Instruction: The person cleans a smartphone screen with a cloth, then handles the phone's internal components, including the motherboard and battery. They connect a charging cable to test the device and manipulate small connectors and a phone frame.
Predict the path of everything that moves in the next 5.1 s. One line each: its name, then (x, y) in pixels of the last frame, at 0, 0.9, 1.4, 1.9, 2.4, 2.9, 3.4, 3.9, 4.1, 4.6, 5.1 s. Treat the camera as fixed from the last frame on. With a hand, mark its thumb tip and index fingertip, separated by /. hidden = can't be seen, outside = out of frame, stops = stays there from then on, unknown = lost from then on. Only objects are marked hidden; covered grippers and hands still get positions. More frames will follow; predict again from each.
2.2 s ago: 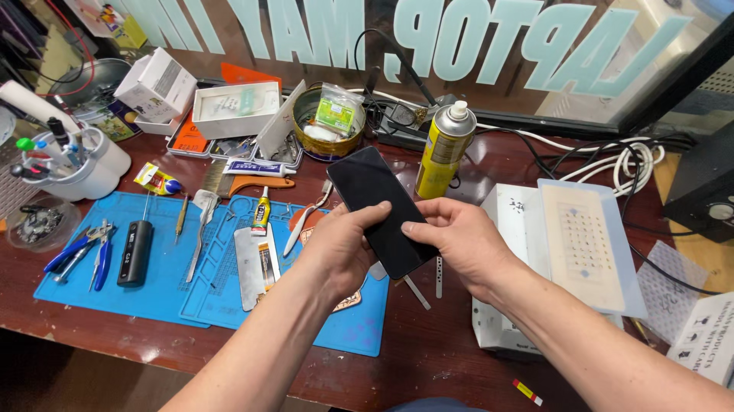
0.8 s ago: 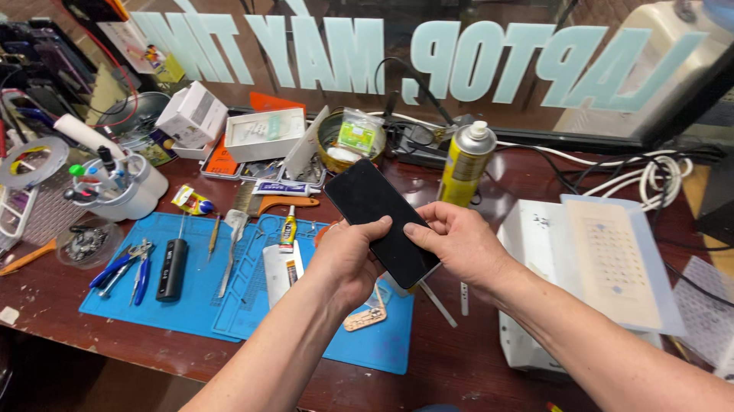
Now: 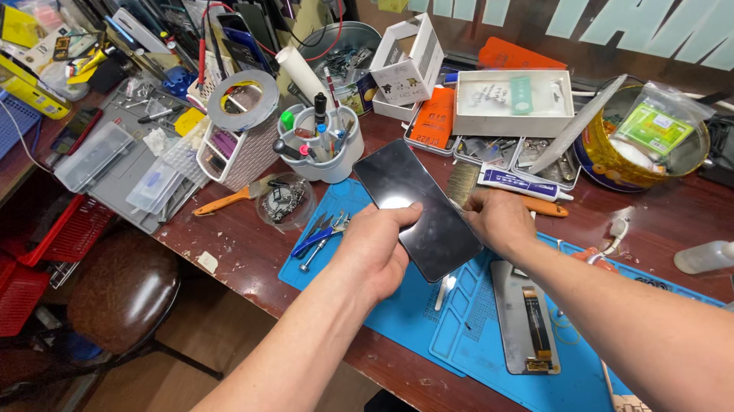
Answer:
black smartphone with open back: (417, 211) outside outside outside outside outside outside outside outside outside outside
left hand: (416, 206)/(416, 196) outside outside outside outside outside outside outside outside outside outside
right hand: (467, 218)/(471, 212) outside outside outside outside outside outside outside outside outside outside

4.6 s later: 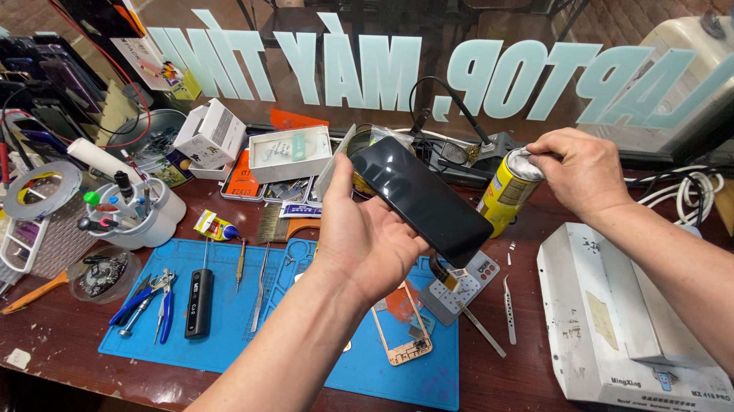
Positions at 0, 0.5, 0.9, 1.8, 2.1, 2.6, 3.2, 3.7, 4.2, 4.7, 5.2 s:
black smartphone with open back: (421, 200) (387, 172) (391, 178) (405, 186) (395, 186) (445, 235) (455, 276) (450, 247) (431, 209) (401, 162) (390, 178)
small white cleaning cloth: (525, 162) (395, 227) (393, 227) (413, 256) (494, 245) (489, 209) (418, 211) (460, 183) (455, 204) (413, 226) (421, 244)
left hand: (336, 153)/(426, 175) (369, 162)/(404, 161) (359, 169)/(398, 170) (365, 171)/(403, 175) (348, 162)/(390, 162) (437, 225)/(447, 220) (456, 254)/(463, 245) (448, 239)/(460, 232) (423, 197)/(436, 195) (408, 171)/(428, 172) (388, 181)/(405, 185)
right hand: (533, 156)/(531, 148) (403, 216)/(404, 209) (412, 224)/(417, 221) (433, 249)/(437, 243) (513, 237)/(515, 227) (500, 190)/(496, 180) (429, 192)/(426, 184) (459, 163)/(458, 155) (469, 184)/(470, 174) (420, 197)/(419, 189) (409, 231)/(410, 226)

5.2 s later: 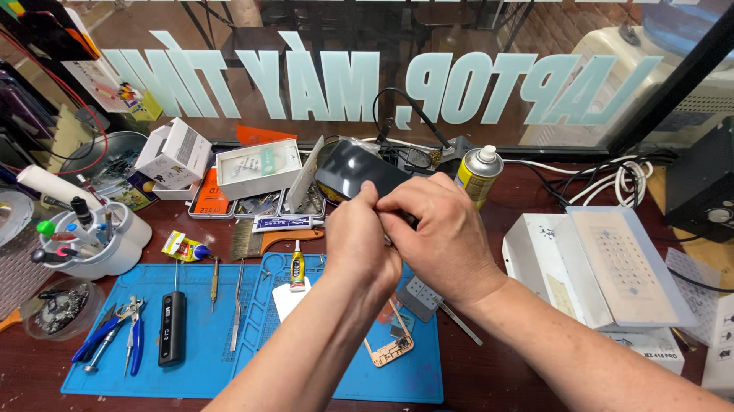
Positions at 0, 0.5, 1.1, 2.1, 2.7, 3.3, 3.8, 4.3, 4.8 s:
black smartphone with open back: (365, 177) (377, 193) (370, 206) (453, 255) (642, 271) (642, 265) (636, 260) (634, 251) (644, 251)
small white cleaning cloth: (401, 230) (410, 246) (457, 217) hidden hidden (488, 286) stops
left hand: (364, 179)/(380, 183) (356, 188)/(374, 190) (341, 192)/(357, 189) (463, 221)/(502, 257) (587, 268)/(591, 257) (602, 277)/(585, 262) (589, 264)/(582, 261) (594, 261)/(582, 253) (600, 265)/(582, 258)
right hand: (388, 222)/(389, 216) (414, 248)/(410, 236) (458, 211)/(456, 206) (509, 231)/(498, 221) (699, 258)/(688, 255) (683, 246)/(675, 237) (681, 241)/(675, 233) (679, 231)/(672, 225) (668, 305)/(652, 286)

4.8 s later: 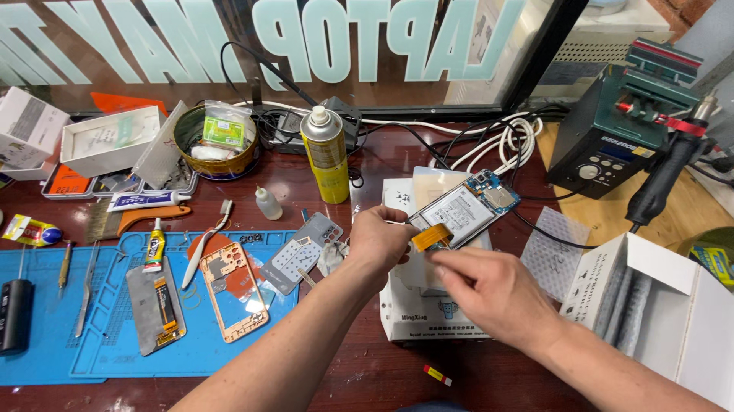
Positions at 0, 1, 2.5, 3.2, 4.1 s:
right hand: (439, 271)/(431, 252) (442, 258)/(432, 236) (439, 255)/(429, 237) (437, 251)/(433, 239) (437, 248)/(424, 234)

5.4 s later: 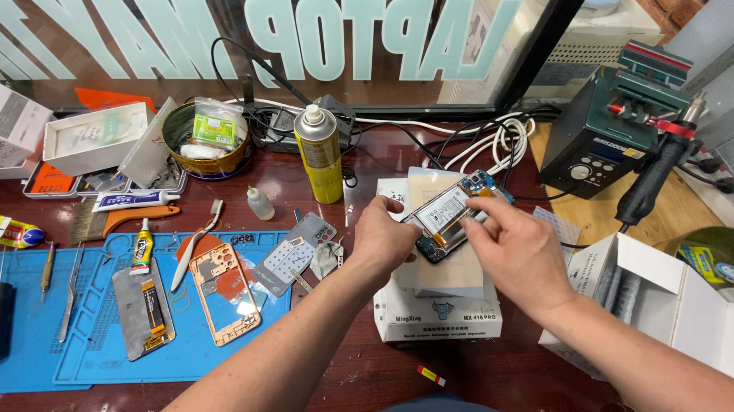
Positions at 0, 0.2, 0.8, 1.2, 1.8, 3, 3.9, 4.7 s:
black smartphone with open back: (451, 214) (451, 217) (469, 212) (466, 218) (460, 219) (436, 241) (455, 233) (452, 229)
left hand: (419, 232)/(400, 212) (423, 234)/(397, 212) (457, 234)/(449, 219) (481, 248)/(445, 208) (417, 204)/(414, 218) (390, 242)/(395, 239) (460, 268)/(459, 243) (461, 268)/(463, 235)
right hand: (467, 225)/(468, 206) (491, 211)/(494, 200) (512, 202)/(505, 192) (512, 206)/(505, 196) (513, 199)/(506, 189) (486, 216)/(480, 206) (507, 230)/(501, 224) (485, 253)/(468, 231)

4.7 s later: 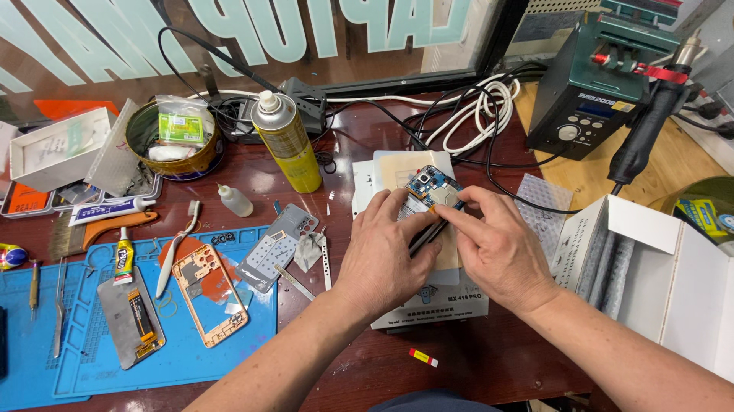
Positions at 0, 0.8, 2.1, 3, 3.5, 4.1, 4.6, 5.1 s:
black smartphone with open back: (422, 208) (424, 206) (423, 208) (428, 182) (412, 221) (425, 202) stops
left hand: (433, 249)/(434, 214) (428, 253)/(430, 210) (426, 252)/(427, 210) (437, 226)/(400, 160) (410, 210)/(402, 201) (413, 193)/(419, 177) (435, 168)/(430, 167) (439, 170)/(432, 168)
right hand: (460, 230)/(440, 208) (458, 228)/(437, 207) (449, 233)/(442, 207) (454, 180)/(455, 156) (450, 207)/(444, 186) (461, 175)/(453, 147) (448, 165)/(446, 143) (453, 163)/(446, 139)

